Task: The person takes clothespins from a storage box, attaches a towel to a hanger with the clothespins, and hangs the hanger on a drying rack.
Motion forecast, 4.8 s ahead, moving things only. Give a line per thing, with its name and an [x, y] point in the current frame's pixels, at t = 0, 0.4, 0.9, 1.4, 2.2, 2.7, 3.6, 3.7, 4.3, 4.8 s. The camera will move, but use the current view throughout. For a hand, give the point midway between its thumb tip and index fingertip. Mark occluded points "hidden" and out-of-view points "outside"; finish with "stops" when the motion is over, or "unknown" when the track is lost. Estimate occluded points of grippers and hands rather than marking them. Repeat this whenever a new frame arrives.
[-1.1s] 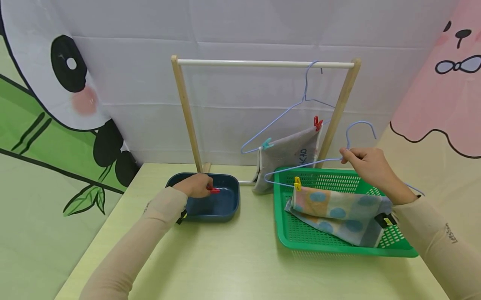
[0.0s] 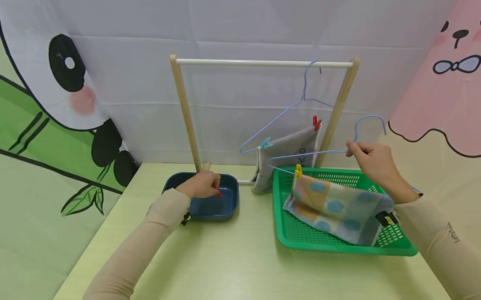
red clothespin: [219, 193] [224, 193] [233, 193] [244, 192] [262, 189] [270, 182] [291, 181] [293, 182] [306, 188] [314, 187]
blue wire hanger: [347, 156] [350, 153] [350, 152] [349, 153] [341, 161] [337, 163] [330, 163] stops
yellow clothespin: [298, 171] [300, 167] [299, 165] [298, 163] [293, 169] [291, 172] hidden hidden [286, 166] [282, 168]
left hand: [212, 191] [215, 191] [224, 191] [235, 192] [253, 189] [266, 180] [284, 181] [286, 181] [298, 187] [306, 187]
right hand: [339, 151] [342, 148] [343, 147] [342, 148] [334, 158] [331, 162] [323, 162] [323, 162] [323, 159] [323, 158]

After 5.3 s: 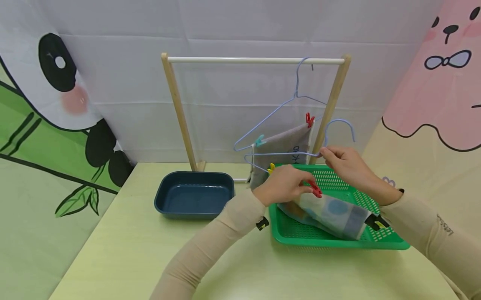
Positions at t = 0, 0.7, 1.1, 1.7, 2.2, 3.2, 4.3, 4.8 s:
red clothespin: [316, 190] [324, 196] [327, 198] [333, 203] [339, 206] [344, 208] [343, 202] [345, 197]
polka-dot towel: [328, 212] [328, 215] [327, 215] [326, 217] [327, 218] [327, 221] [324, 216] [319, 210]
left hand: [308, 189] [316, 195] [319, 197] [326, 200] [332, 202] [336, 206] [324, 198] [296, 175]

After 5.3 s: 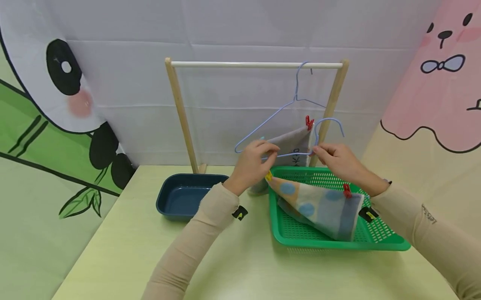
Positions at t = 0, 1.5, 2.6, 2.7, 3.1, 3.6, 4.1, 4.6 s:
red clothespin: [347, 191] hidden hidden hidden hidden [307, 134] [306, 126] [309, 123]
blue wire hanger: [311, 155] [309, 131] [293, 106] [293, 105] [288, 104] [284, 98] [291, 95] [298, 97]
polka-dot towel: [318, 208] [311, 193] [285, 175] [285, 173] [284, 172] [281, 172] [281, 167] [289, 165]
yellow clothespin: [269, 176] [267, 167] [252, 154] [253, 152] [249, 151] [245, 149] [252, 142] [266, 141]
left hand: [272, 153] [258, 154] [244, 137] [244, 136] [240, 134] [236, 129] [244, 124] [255, 126]
right hand: [306, 155] [303, 132] [286, 110] [286, 108] [283, 105] [278, 99] [283, 95] [291, 96]

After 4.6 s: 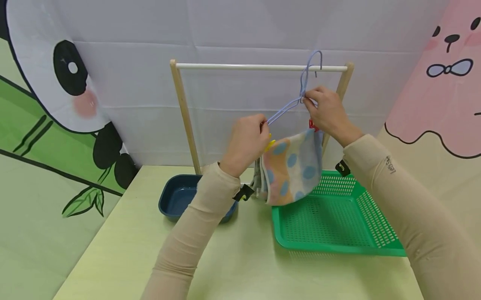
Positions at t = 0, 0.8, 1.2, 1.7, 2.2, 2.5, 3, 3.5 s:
blue wire hanger: [302, 99] [309, 94] [311, 94] [312, 95] [313, 102] [313, 106] [312, 107] hidden
polka-dot towel: [292, 167] [298, 162] [300, 161] [300, 160] [302, 163] [302, 166] [304, 169] hidden
yellow clothespin: [270, 143] [281, 139] [285, 139] [287, 140] [289, 145] [288, 146] [286, 149] hidden
left hand: [259, 128] [269, 122] [272, 122] [275, 124] [278, 131] [277, 135] [276, 136] unknown
right hand: [295, 99] [302, 94] [303, 93] [304, 96] [306, 103] [307, 107] [305, 107] unknown

